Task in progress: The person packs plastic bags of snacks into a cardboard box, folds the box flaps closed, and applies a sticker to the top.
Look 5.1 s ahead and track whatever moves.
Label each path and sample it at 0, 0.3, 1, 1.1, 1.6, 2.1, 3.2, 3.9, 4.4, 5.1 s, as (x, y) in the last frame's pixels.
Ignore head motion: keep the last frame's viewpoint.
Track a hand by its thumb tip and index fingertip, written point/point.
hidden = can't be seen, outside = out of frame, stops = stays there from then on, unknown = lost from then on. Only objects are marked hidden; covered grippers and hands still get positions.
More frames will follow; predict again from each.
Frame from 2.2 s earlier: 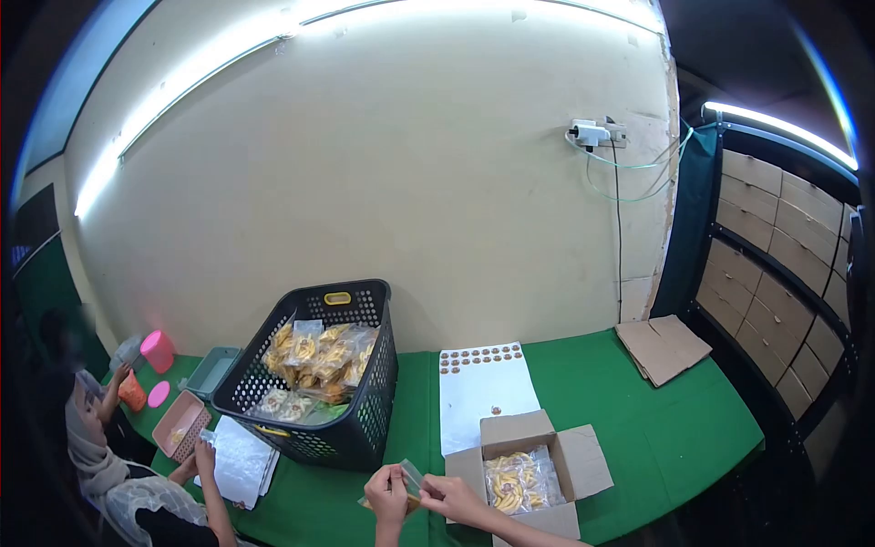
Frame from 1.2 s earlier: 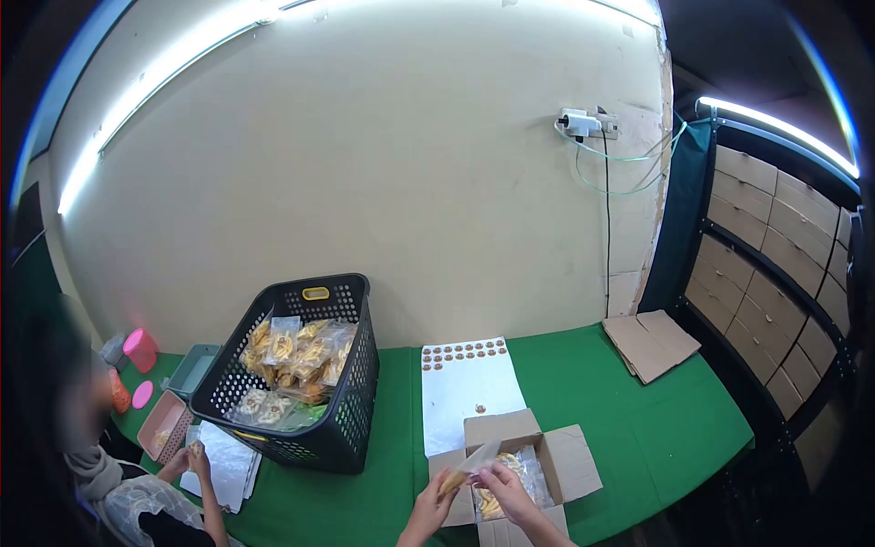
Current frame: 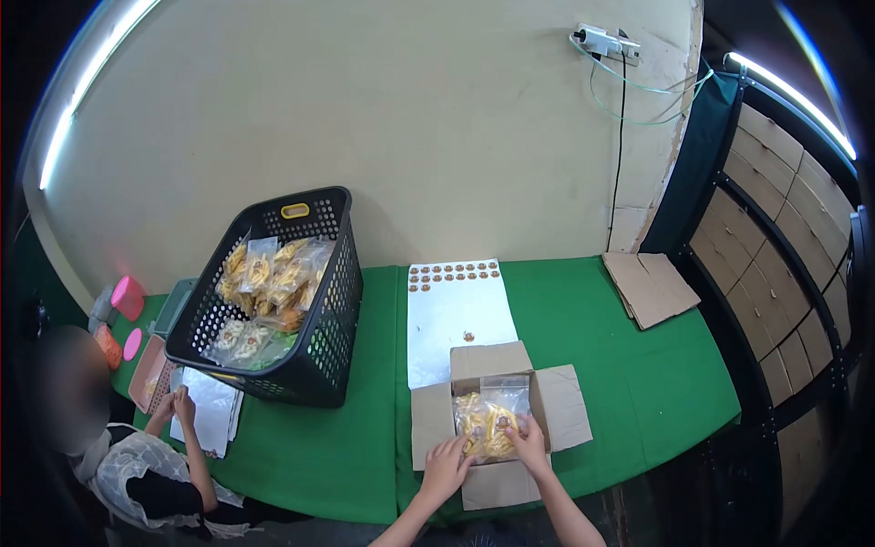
left hand: (476, 458)/(467, 437) (485, 454)/(479, 434) (484, 459)/(482, 438) (482, 460)/(482, 437) (392, 446)/(384, 426) (285, 383)/(254, 366) (303, 378)/(277, 375) (313, 381)/(288, 378) (311, 379)/(290, 376) (318, 383)/(291, 379)
right hand: (504, 431)/(512, 421) (505, 438)/(519, 419) (491, 445)/(497, 421) (489, 442)/(495, 419) (500, 464)/(503, 455) (481, 451)/(482, 449) (275, 261)/(287, 264) (290, 268)/(305, 260) (279, 282)/(278, 271) (267, 287)/(275, 282)

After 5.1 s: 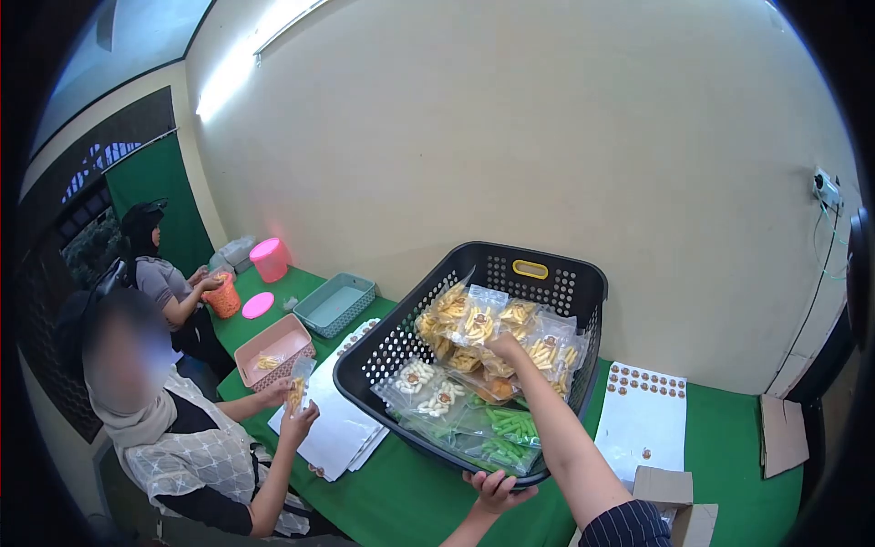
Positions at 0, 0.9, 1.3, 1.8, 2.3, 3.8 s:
clear zip bag of yellow snack sticks: (511, 328) (652, 424) (647, 519) (655, 546) (643, 546) outside
left hand: (538, 487)/(515, 478) (519, 493)/(507, 475) (615, 544)/(610, 528) outside outside outside
right hand: (483, 344)/(490, 340) (677, 449)/(674, 455) (658, 545)/(662, 531) outside outside outside

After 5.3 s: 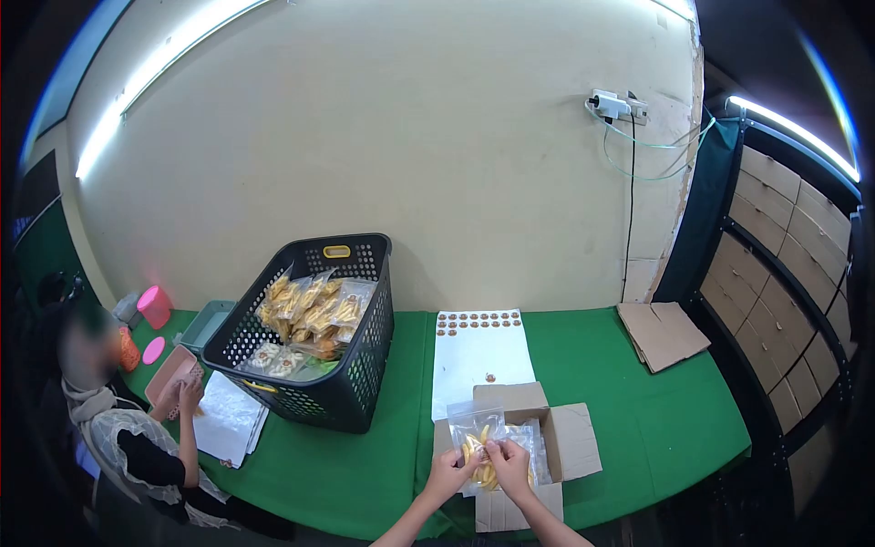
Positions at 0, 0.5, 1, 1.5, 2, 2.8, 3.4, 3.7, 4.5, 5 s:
clear zip bag of yellow snack sticks: (477, 446) (476, 446) (482, 454) (481, 455) (476, 448) (469, 494) (439, 490) (424, 478) (460, 455) (433, 463)
left hand: (481, 454)/(475, 456) (473, 447)/(475, 447) (476, 463)/(478, 461) (472, 467)/(474, 465) (470, 457)/(470, 453) (475, 475)/(472, 470) (441, 468)/(440, 473) (418, 452)/(418, 460) (449, 462)/(451, 452) (437, 452)/(435, 449)
right hand: (489, 443)/(489, 449) (481, 451)/(482, 449) (490, 457)/(488, 460) (487, 461)/(485, 459) (479, 460)/(482, 452) (486, 473)/(491, 467) (459, 485)/(469, 485) (453, 487)/(466, 486) (457, 455)/(466, 453) (438, 448)/(445, 448)

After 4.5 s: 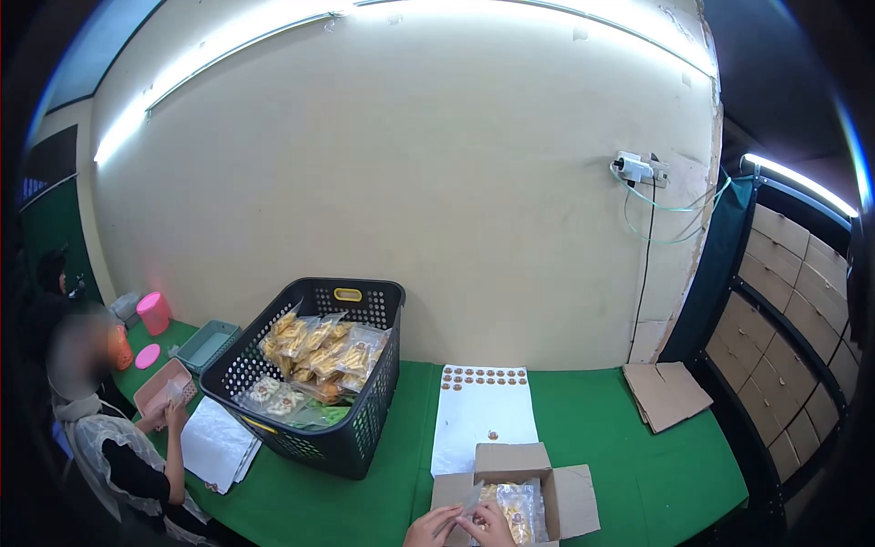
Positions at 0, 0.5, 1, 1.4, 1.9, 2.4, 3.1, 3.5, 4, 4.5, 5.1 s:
clear zip bag of yellow snack sticks: (465, 516) (438, 522) (386, 510) (384, 510) (439, 498) (452, 485) (499, 505) (523, 511) (512, 511) (516, 508) (514, 502)
left hand: (454, 522)/(456, 513) (441, 511)/(439, 508) (386, 484)/(388, 490) (370, 482)/(376, 487) (441, 537)/(418, 500) (431, 501)/(442, 494) (482, 526)/(476, 520) (513, 530)/(511, 507) (512, 533)/(509, 510) (514, 527)/(511, 506) (512, 525)/(511, 509)
right hand: (461, 515)/(469, 512) (443, 508)/(450, 507) (408, 516)/(419, 516) (407, 521)/(412, 524) (465, 495)/(458, 489) (453, 518)/(457, 517) (503, 503)/(502, 505) (534, 518)/(548, 508) (517, 527)/(522, 504) (523, 523)/(530, 515) (521, 520)/(528, 507)

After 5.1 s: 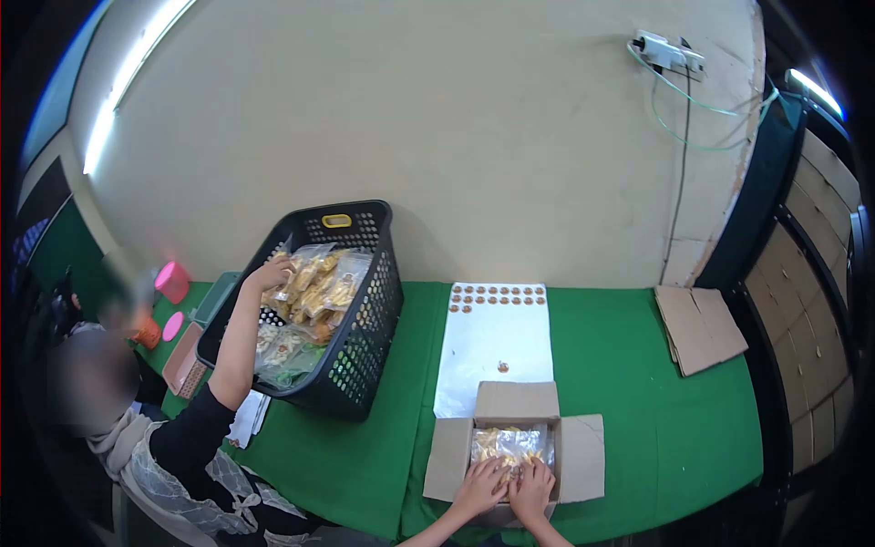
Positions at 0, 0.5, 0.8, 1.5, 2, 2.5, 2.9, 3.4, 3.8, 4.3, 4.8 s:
clear zip bag of yellow snack sticks: hidden hidden hidden (243, 278) (284, 270) (224, 268) (224, 349) (293, 416) (392, 455) (441, 477) (442, 490)
left hand: (506, 485)/(508, 466) (475, 473)/(479, 463) (337, 440)/(336, 434) (275, 401)/(261, 383) (268, 397)/(260, 382) (267, 397)/(259, 383) (233, 396)/(229, 377) (302, 424)/(309, 418) (393, 453)/(403, 453) (441, 473)/(439, 471) (444, 488)/(437, 491)
right hand: (517, 479)/(526, 465) (518, 484)/(525, 473) (516, 483)/(520, 476) (295, 313)/(291, 309) (287, 276)/(296, 283) (245, 285)/(248, 291) (257, 392)/(262, 397) (317, 433)/(325, 417) (412, 460)/(414, 454) (450, 472)/(452, 463) (457, 472)/(458, 475)

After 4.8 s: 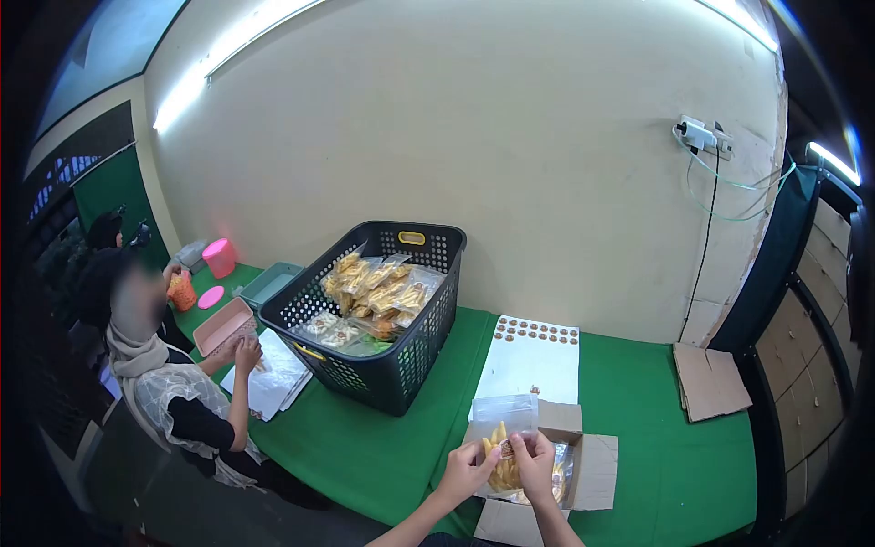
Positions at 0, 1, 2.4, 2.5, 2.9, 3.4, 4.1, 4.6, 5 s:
clear zip bag of yellow snack sticks: (503, 446) (539, 451) (540, 435) (538, 437) (534, 438) (530, 439) (550, 439) (542, 436) (539, 436)
left hand: (499, 450)/(489, 457) (534, 454)/(525, 460) (535, 444)/(526, 443) (529, 447)/(523, 444) (523, 444)/(519, 444) (522, 436)/(510, 449) (546, 448)/(533, 447) (535, 438)/(528, 436) (535, 439)/(530, 436)
right hand: (514, 435)/(512, 441) (534, 455)/(539, 454) (540, 435)/(538, 437) (540, 436)/(538, 439) (534, 438)/(533, 436) (525, 449)/(530, 445) (553, 435)/(553, 439) (543, 435)/(542, 438) (543, 433)/(542, 438)

